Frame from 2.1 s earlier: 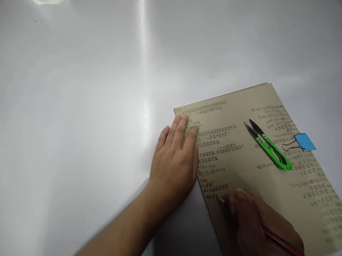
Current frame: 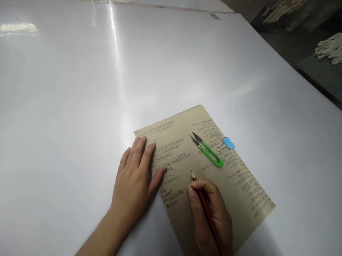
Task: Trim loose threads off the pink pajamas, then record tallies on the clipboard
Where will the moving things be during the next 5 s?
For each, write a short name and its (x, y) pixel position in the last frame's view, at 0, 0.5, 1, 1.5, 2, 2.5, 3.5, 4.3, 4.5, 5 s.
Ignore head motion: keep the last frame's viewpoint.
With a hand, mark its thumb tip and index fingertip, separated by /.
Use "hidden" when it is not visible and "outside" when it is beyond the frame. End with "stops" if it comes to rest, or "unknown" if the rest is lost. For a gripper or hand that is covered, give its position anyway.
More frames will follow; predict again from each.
red pencil: (207, 213) (222, 221) (209, 216) (224, 215) (215, 219) (213, 221) (204, 219) stops
right hand: (192, 189)/(190, 188) (208, 194)/(190, 184) (190, 192)/(188, 191) (206, 187)/(199, 185) (201, 191)/(201, 215) (198, 191)/(197, 219) (187, 192)/(187, 215) (186, 190)/(186, 214) (186, 191)/(186, 216) (187, 191)/(189, 218)

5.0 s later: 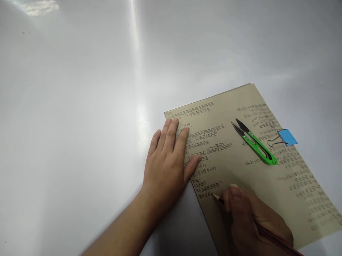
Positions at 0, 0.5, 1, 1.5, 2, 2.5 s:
red pencil: (259, 227) (276, 219) (333, 236) (325, 228) outside outside
green thread snips: (256, 143) (256, 143) (256, 143) (292, 154) (338, 164) (339, 159)
right hand: (234, 189)/(233, 218) (258, 189)/(250, 191) (284, 171)/(302, 172) (308, 177)/(323, 175) outside outside

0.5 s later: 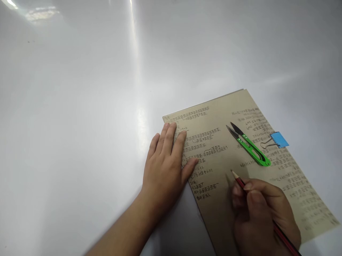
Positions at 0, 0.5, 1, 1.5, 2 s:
red pencil: (269, 218) (320, 232) (317, 228) outside (339, 214)
green thread snips: (250, 146) (250, 146) (285, 156) (328, 165) (329, 160)
right hand: (252, 190)/(245, 192) (275, 172)/(291, 172) (300, 178)/(313, 176) (336, 184)/outside (335, 178)/outside

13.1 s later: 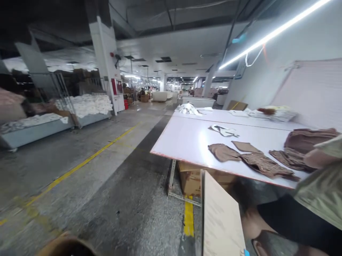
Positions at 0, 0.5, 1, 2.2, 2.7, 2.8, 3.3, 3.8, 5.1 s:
red pencil: hidden hidden (235, 137) (254, 132) (257, 148) (257, 151) (240, 143) (236, 140) (233, 138)
tan tally sheets with blue binder clip: hidden hidden (213, 146) (239, 144) (238, 160) (237, 162) (233, 154) (231, 145) (231, 145)
small pile of brown and leopard-print fabric: (223, 152) (223, 152) (223, 152) (220, 139) (226, 138) (227, 137) (225, 133) (223, 123) (223, 123)

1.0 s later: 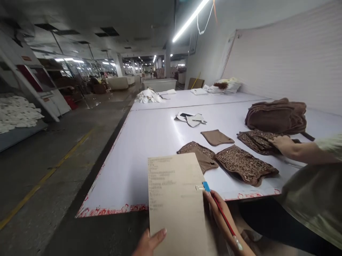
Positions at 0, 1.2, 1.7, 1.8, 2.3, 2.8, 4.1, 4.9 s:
red pencil: (224, 218) (256, 170) (258, 191) (257, 193) (225, 177) (220, 178) (217, 182) (224, 172)
tan tally sheets with blue binder clip: (176, 203) (214, 157) (215, 175) (214, 177) (207, 167) (204, 159) stops
small pile of brown and leopard-print fabric: (198, 155) (188, 145) (195, 140) (195, 139) (192, 136) (187, 126) stops
right hand: (206, 194)/(204, 196) (240, 163)/(240, 164) (244, 158)/(242, 162) (242, 158)/(241, 161) (228, 169)/(229, 168) (204, 176)/(201, 183) (208, 178)/(207, 180) (215, 174)/(214, 179)

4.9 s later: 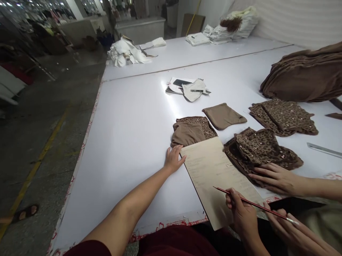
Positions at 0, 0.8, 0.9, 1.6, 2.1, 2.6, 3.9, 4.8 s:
red pencil: (254, 204) (240, 196) (246, 196) (242, 171) stops
left hand: (185, 156)/(183, 146) (161, 164)/(163, 157) (161, 164)/(163, 157) (186, 142)/(187, 137) (164, 147)/(161, 138) (150, 163)/(147, 155) stops
right hand: (230, 189)/(226, 191) (241, 179)/(240, 185) (247, 180)/(245, 185) (241, 165)/(230, 152) (226, 178)/(220, 177) (190, 206)/(188, 210) (190, 204)/(188, 206) (190, 204)/(188, 206)

